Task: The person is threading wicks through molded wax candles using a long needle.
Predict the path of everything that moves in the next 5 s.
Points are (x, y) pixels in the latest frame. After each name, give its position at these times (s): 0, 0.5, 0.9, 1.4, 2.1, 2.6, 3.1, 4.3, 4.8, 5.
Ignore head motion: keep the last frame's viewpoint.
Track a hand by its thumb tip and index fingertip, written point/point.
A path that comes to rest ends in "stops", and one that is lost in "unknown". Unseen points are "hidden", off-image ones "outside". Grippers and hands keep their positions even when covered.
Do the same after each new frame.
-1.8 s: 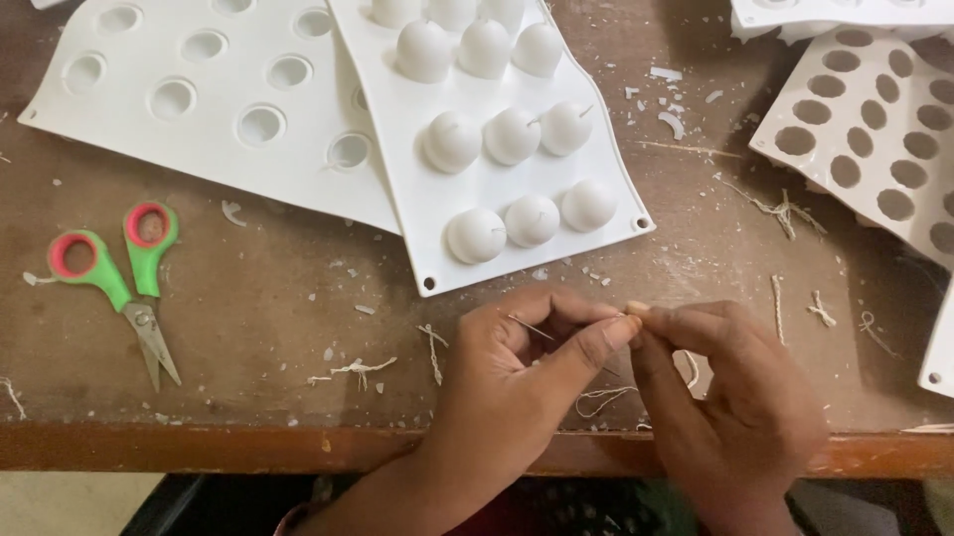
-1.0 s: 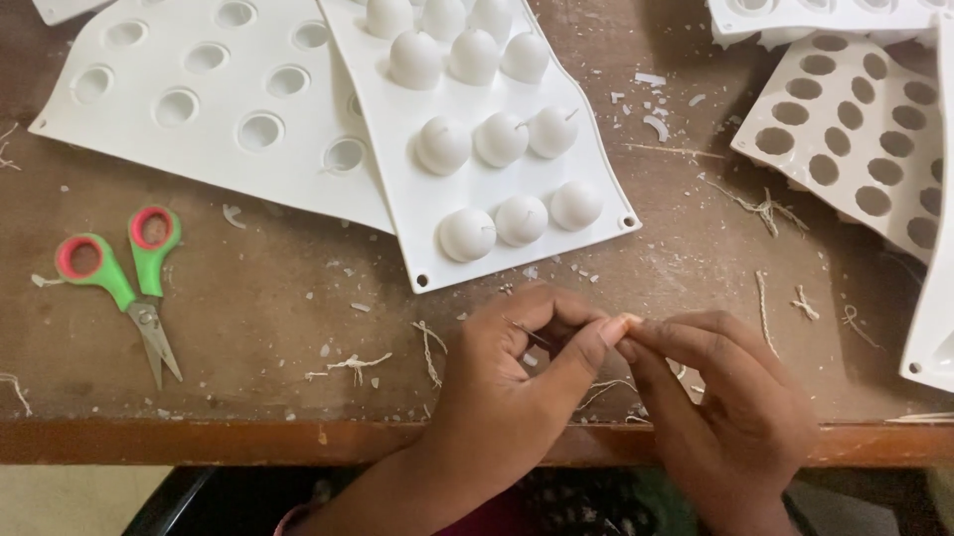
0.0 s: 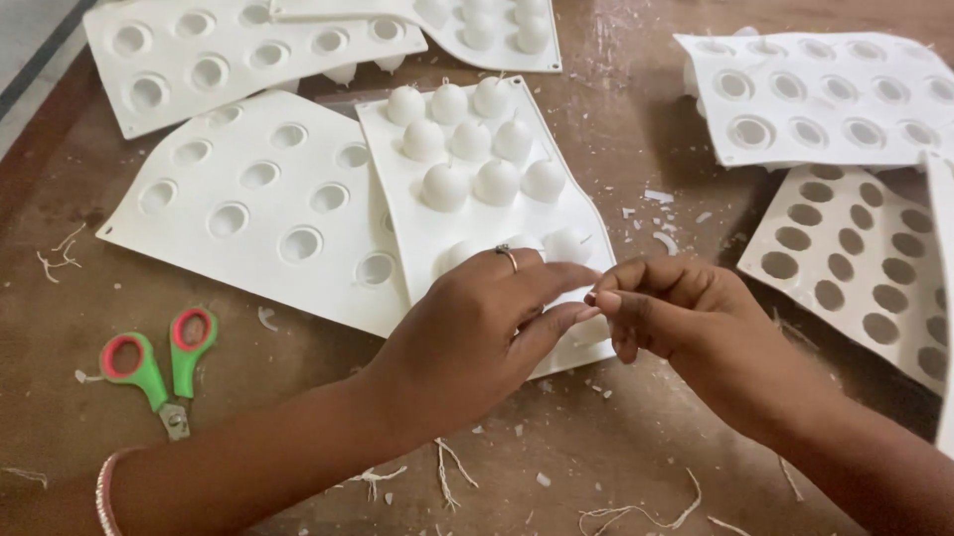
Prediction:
long metal needle: (562, 394) (532, 341) (512, 305) (511, 330) (511, 368) (506, 343) hidden (577, 335) (582, 341) (581, 343)
short white wick string: hidden (580, 309) hidden hidden (581, 328) hidden hidden (608, 325) stops
left hand: (579, 317)/(587, 270) (555, 309)/(551, 301) (552, 301)/(554, 329) (540, 326)/(563, 289) (552, 333)/(556, 310) (565, 317)/(540, 339) (564, 316)/(557, 356) (571, 365)/(599, 365) (569, 369)/(601, 355) (562, 369)/(598, 356)
right hand: (612, 300)/(595, 312) (598, 339)/(595, 324) (587, 337)/(588, 305) (616, 342)/(608, 322) (603, 354)/(597, 331) (587, 349)/(589, 319) (591, 349)/(587, 320) (613, 343)/(612, 319) (609, 339)/(619, 320) (609, 341)/(624, 323)

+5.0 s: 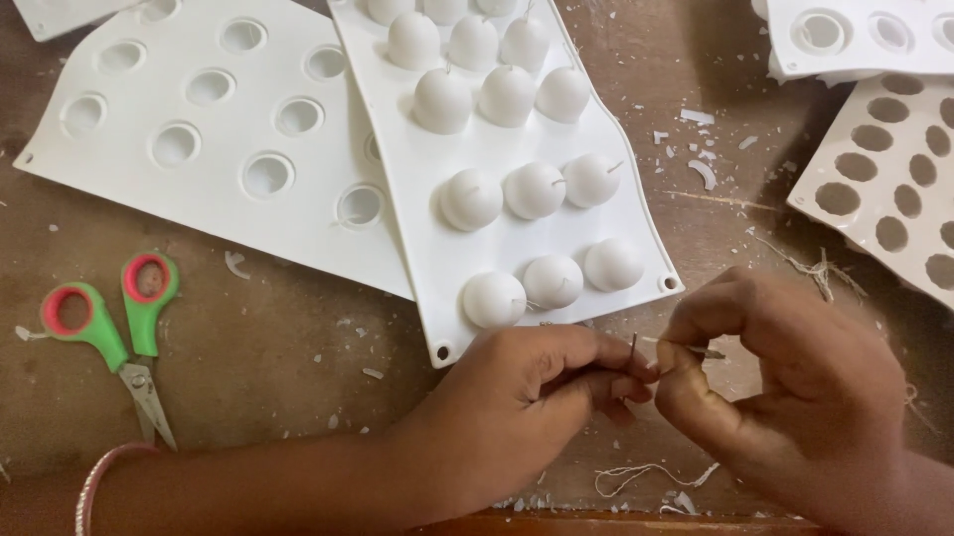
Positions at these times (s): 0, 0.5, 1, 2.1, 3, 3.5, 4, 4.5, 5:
short white wick string: (659, 342) (638, 351) (637, 352) (633, 351) (662, 348) (651, 349) (645, 350) (637, 349) (632, 348)
right hand: (665, 356)/(688, 337) (638, 379)/(674, 349) (634, 381)/(669, 348) (634, 374)/(666, 345) (639, 383)/(659, 327) (642, 361)/(649, 324) (647, 375)/(660, 352) (642, 374)/(654, 355) (634, 374)/(653, 357)

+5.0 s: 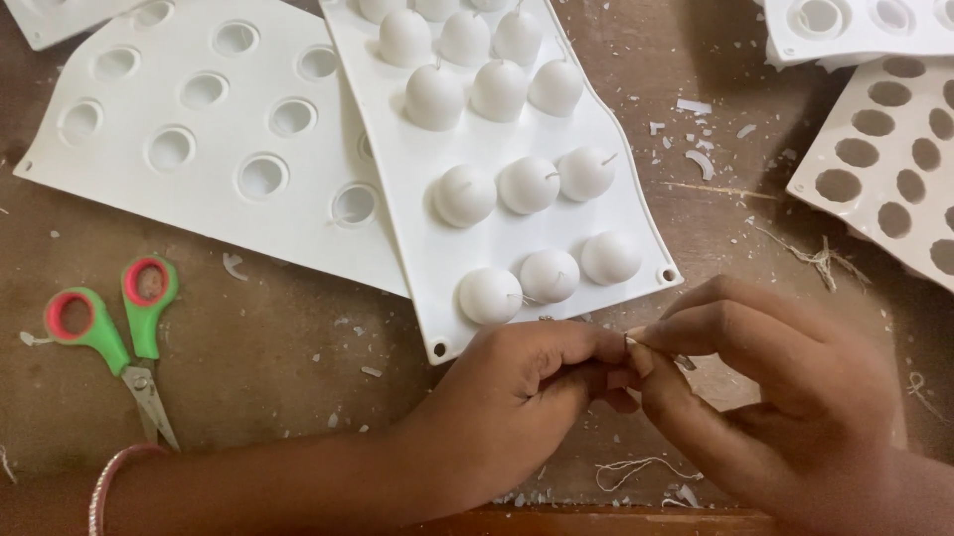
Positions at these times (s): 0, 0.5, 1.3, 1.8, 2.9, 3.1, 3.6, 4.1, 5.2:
long metal needle: (626, 354) (628, 357) (625, 357) (624, 357) (633, 375) (631, 383) (622, 386) (621, 392) (623, 356)
short white wick string: (634, 341) (636, 342) (631, 342) (628, 339) (649, 328) (646, 332) (646, 334) (642, 329) (646, 318)
left hand: (611, 381)/(654, 374) (611, 381)/(652, 371) (616, 379)/(654, 373) (612, 377)/(648, 376) (623, 367)/(628, 325) (624, 353)/(634, 307) (617, 354)/(623, 324) (613, 350)/(630, 310) (614, 342)/(625, 310)
right hand: (636, 367)/(655, 349) (633, 369)/(655, 354) (639, 365)/(657, 354) (638, 362)/(645, 347) (655, 353)/(647, 334) (650, 360)/(637, 334) (643, 363)/(623, 340) (644, 356)/(628, 341) (654, 347)/(626, 329)

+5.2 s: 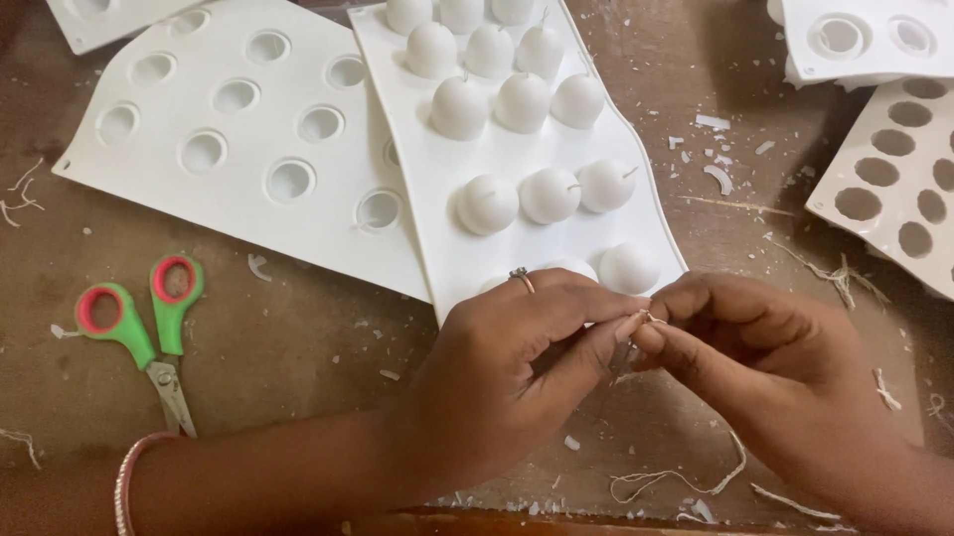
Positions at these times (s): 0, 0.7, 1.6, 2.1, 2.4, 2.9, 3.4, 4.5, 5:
long metal needle: (628, 354) (627, 353) (622, 350) hidden hidden hidden (616, 315) (606, 374) (626, 354)
short white wick string: (650, 316) (648, 314) (648, 317) (645, 315) (649, 319) (647, 314) (639, 312) (610, 336) (621, 314)
left hand: (619, 336)/(630, 306) (617, 336)/(629, 311) (622, 344)/(624, 311) (633, 349)/(636, 307) (617, 326)/(633, 308) (621, 323)/(635, 316) (604, 308)/(623, 313) (604, 315)/(612, 325) (603, 312)/(616, 323)
right hand: (659, 345)/(631, 329) (657, 345)/(634, 328) (655, 346)/(623, 333) (657, 339)/(627, 328) (652, 343)/(624, 335) (651, 347)/(632, 332) (676, 330)/(638, 321) (619, 379)/(623, 328) (626, 343)/(624, 322)

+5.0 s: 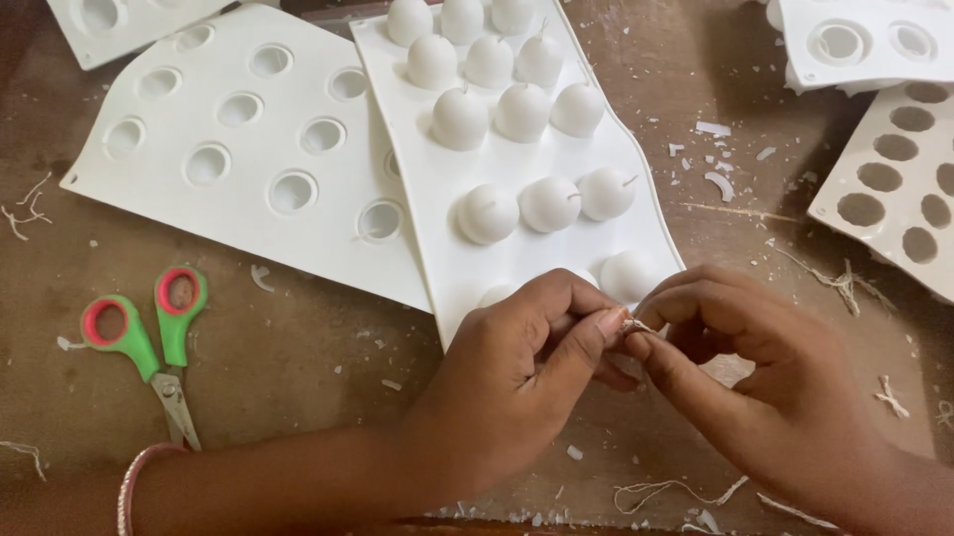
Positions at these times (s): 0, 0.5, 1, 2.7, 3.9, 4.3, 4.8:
long metal needle: (642, 365) (650, 379) (664, 356) (802, 252) (789, 243) (824, 218) (735, 259)
short white wick string: (637, 325) (640, 320) (660, 302) (939, 207) (891, 195) (937, 155) (814, 238)
left hand: (619, 323)/(632, 334) (613, 318)/(632, 330) (625, 336)/(599, 285) (424, 190)/(422, 156) (330, 76)/outside (368, 255)/(436, 131) (517, 375)/(581, 292)
right hand: (642, 354)/(640, 333) (650, 349)/(644, 332) (675, 330)/(667, 313) (909, 210)/(851, 221) (867, 203)/(839, 203) (914, 176)/(890, 202) (800, 241)/(811, 207)

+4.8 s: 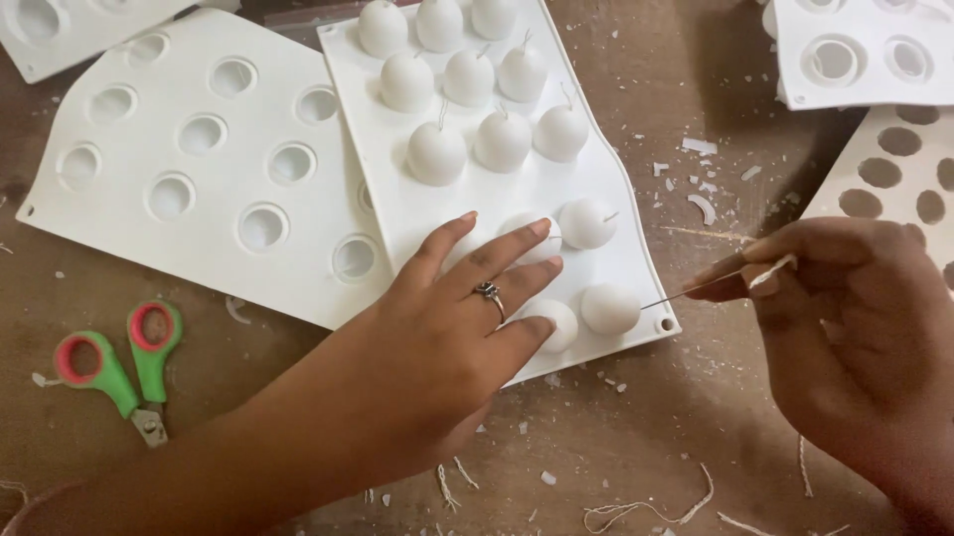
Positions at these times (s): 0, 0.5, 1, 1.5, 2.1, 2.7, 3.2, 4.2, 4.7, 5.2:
long metal needle: (698, 286) (689, 282) (691, 287) (690, 288) (684, 290) (675, 296) (680, 295) (665, 298) (659, 293) (682, 297)
short white wick string: (772, 271) (750, 275) (749, 278) (750, 282) (736, 292) (722, 307) (754, 303) (716, 312) (708, 297) (744, 300)
left hand: (484, 396)/(547, 319) (486, 392)/(532, 316) (483, 388)/(526, 317) (486, 381)/(527, 315) (479, 381)/(537, 307) (480, 372)/(537, 310) (480, 369)/(534, 317) (483, 369)/(534, 317) (520, 374)/(545, 313) (570, 369)/(552, 300)
right hand: (759, 272)/(771, 240) (741, 273)/(746, 246) (733, 278)/(741, 254) (744, 280)/(744, 253) (721, 295)/(731, 258) (718, 300)/(717, 261) (726, 275)/(722, 257) (711, 301)/(695, 274) (702, 294)/(692, 265) (724, 286)/(722, 273)

